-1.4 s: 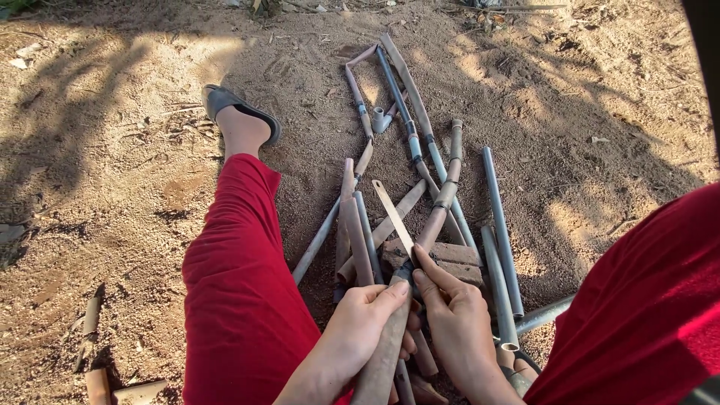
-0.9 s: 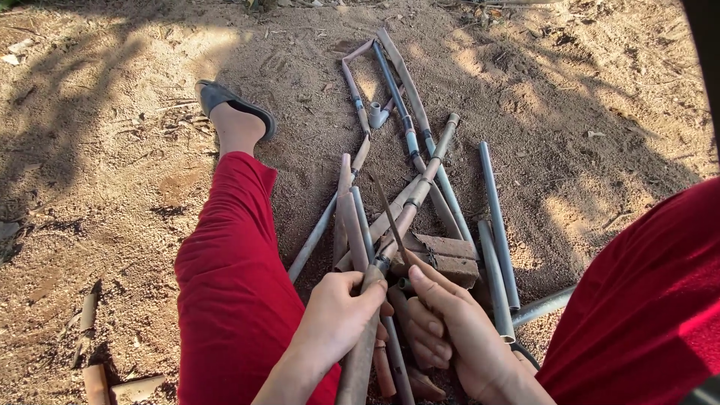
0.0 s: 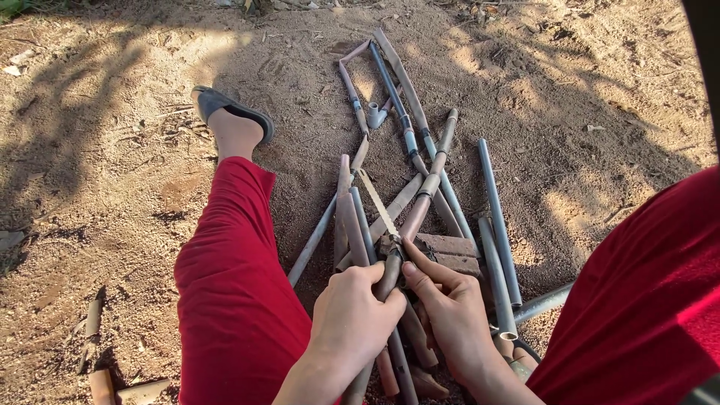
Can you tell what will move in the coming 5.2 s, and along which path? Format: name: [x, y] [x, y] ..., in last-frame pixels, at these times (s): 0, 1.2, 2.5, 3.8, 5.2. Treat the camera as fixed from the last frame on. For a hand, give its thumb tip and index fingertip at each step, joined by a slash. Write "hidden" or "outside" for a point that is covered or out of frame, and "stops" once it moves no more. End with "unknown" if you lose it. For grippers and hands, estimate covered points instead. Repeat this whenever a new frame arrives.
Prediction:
hacksaw blade with black taped handle: [396, 236] [406, 235] [410, 234] [423, 236] [382, 254]
short grey-brown hose piece: [371, 337] [381, 335] [387, 335] [381, 330] [351, 338]
left hand: [394, 296]/[390, 305] [399, 299]/[393, 305] [404, 303]/[398, 315] [399, 291]/[411, 297] [359, 270]/[383, 295]
right hand: [411, 270]/[402, 247] [419, 267]/[411, 248] [425, 266]/[417, 247] [438, 248]/[416, 234] [410, 271]/[378, 262]

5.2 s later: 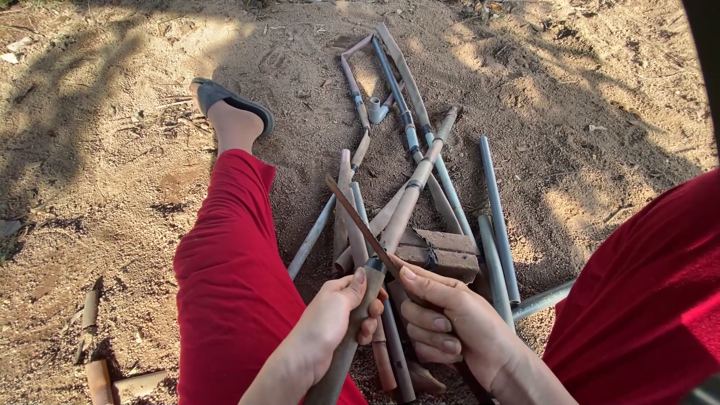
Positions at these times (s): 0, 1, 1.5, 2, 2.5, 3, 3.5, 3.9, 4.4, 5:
hacksaw blade with black taped handle: [382, 254] [479, 241] [505, 276] [493, 279] [493, 277] [492, 275] [407, 271] [392, 305] [394, 305] [392, 290]
long jointed pink and grey pipe: [420, 178] [523, 227] [525, 232] [526, 241] [522, 241] [520, 240] [498, 228] [493, 231] [487, 229] [491, 234]
short grey-brown hose piece: [349, 337] [296, 326] [294, 305] [289, 293] [283, 296] [272, 275] [267, 270] [269, 284] [271, 284] [282, 287]
left hand: [358, 269]/[382, 295] [389, 282]/[377, 286] [402, 299]/[381, 289] [385, 310]/[382, 286] [375, 308]/[375, 283] [370, 284]/[367, 270] [347, 268]/[334, 256] [345, 274]/[336, 265] [353, 271]/[341, 264] [358, 272]/[355, 270]
right hand: [411, 272]/[378, 262] [485, 243]/[472, 232] [469, 254]/[465, 268] [460, 260]/[459, 271] [456, 254]/[458, 267] [460, 255]/[459, 265] [407, 284]/[392, 293] [395, 310]/[381, 327] [398, 315]/[385, 334] [394, 296]/[381, 310]

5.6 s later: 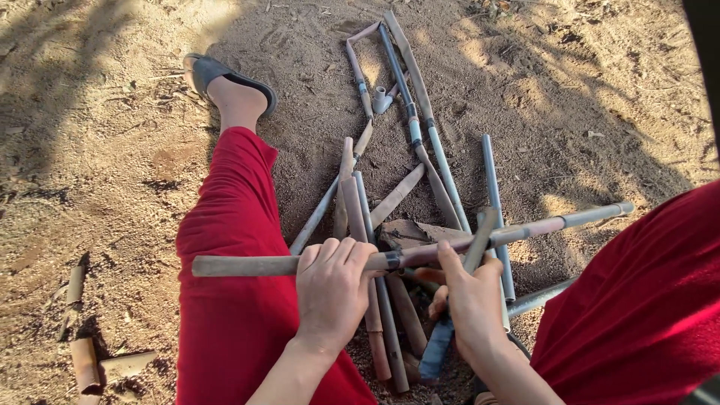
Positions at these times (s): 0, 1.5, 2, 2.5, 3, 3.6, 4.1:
hacksaw blade with black taped handle: [470, 264] [489, 271] [480, 237] [424, 232] [408, 231] [412, 242] [418, 239]
short grey-brown hose piece: [292, 266] [359, 239] [345, 206] [362, 215] [375, 239] [372, 240] [378, 242]
left hand: [375, 263]/[374, 252] [390, 253]/[373, 263] [370, 177]/[382, 155] [378, 222]/[377, 188] [378, 255]/[397, 207] [381, 246]/[390, 228] [388, 248]/[400, 235]
right hand: [449, 244]/[460, 258] [464, 246]/[476, 261] [486, 228]/[470, 210] [445, 234]/[399, 203] [416, 247]/[394, 220] [422, 244]/[410, 262] [428, 243]/[406, 247]

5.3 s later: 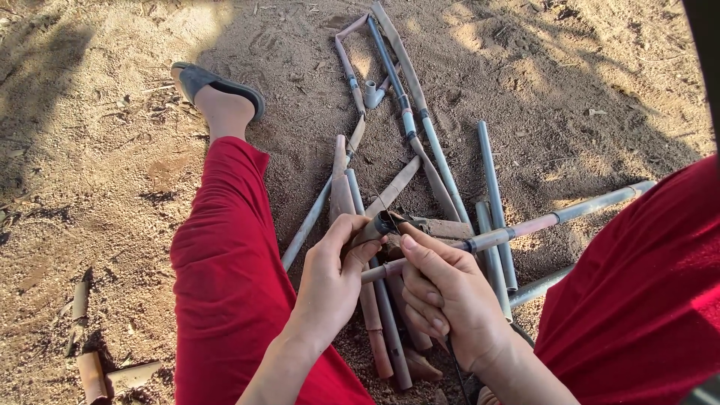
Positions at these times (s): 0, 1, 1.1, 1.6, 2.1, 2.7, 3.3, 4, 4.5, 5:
hacksaw blade with black taped handle: [401, 236] [427, 215] [428, 213] [411, 219] [405, 226] [413, 231] [404, 223] [445, 218] [449, 219] [464, 222]
short grey-brown hose piece: [362, 240] [370, 274] [371, 281] [355, 297] [363, 295] [371, 297] [364, 295] [383, 288] [378, 289] [374, 282]
left hand: [376, 246]/[380, 229] [387, 207]/[403, 211] [387, 193]/[405, 202] [390, 192]/[400, 224] [383, 205]/[390, 232] [392, 217]/[403, 234] [376, 198]/[404, 238] [406, 209]/[415, 177] [406, 212]/[427, 196] [410, 224]/[437, 207]
right hand: [414, 242]/[388, 240] [441, 219]/[402, 194] [441, 219]/[404, 186] [425, 229]/[414, 183] [416, 238]/[406, 199] [428, 228]/[407, 209] [415, 238]/[404, 198] [463, 214]/[439, 206] [470, 210]/[430, 191] [483, 201]/[441, 200]

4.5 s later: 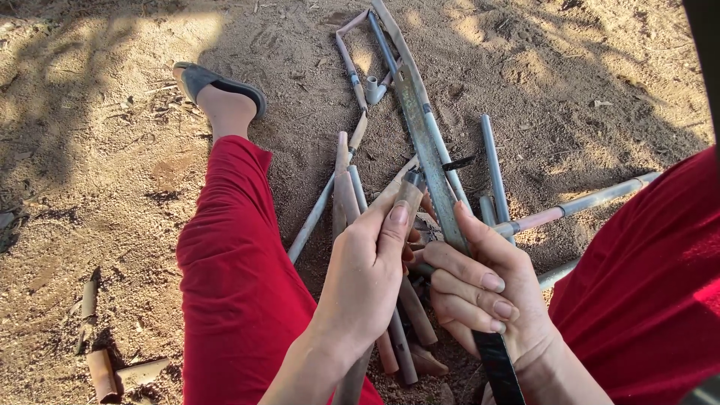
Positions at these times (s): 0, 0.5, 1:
hacksaw blade with black taped handle: [448, 216] [463, 218] [448, 216]
left hand: [404, 210]/[426, 193] [408, 221]/[436, 204] [393, 213]/[415, 181]
right hand: [469, 206]/[428, 188] [483, 197]/[439, 197] [469, 208]/[455, 198]

